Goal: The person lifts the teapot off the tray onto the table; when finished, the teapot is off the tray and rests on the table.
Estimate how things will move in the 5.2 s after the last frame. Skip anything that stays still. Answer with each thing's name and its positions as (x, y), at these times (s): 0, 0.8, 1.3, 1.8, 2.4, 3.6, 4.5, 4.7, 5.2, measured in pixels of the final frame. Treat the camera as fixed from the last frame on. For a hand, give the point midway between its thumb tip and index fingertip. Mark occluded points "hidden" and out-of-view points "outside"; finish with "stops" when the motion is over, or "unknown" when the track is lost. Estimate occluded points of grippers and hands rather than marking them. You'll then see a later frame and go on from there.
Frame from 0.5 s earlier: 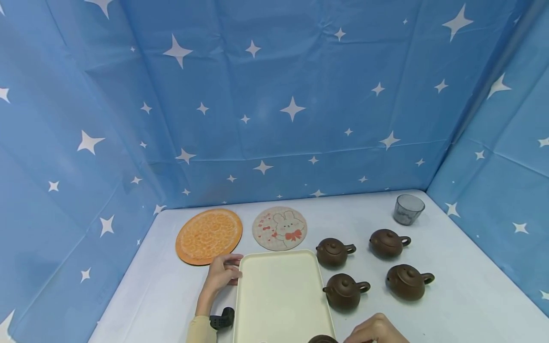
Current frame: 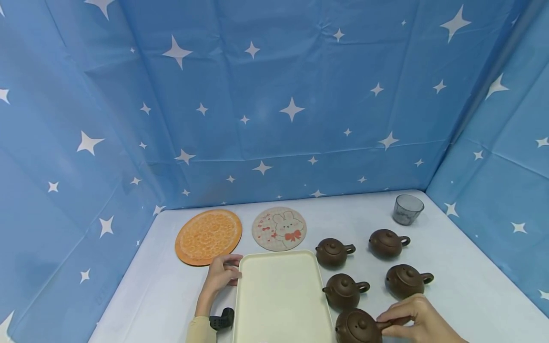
wide brown clay teapot: (358, 329) (416, 323) (430, 324) stops
right hand: (384, 327) (444, 322) (458, 324) (460, 326) (455, 318) (324, 329) outside stops

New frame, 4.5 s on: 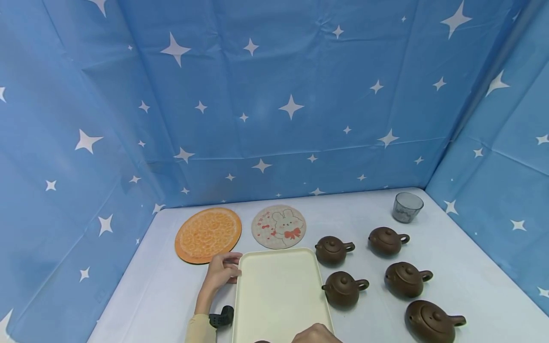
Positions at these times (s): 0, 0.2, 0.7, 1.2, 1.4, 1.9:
small brown clay teapot: (262, 341) (262, 341) (263, 342) (274, 340) (291, 336) hidden

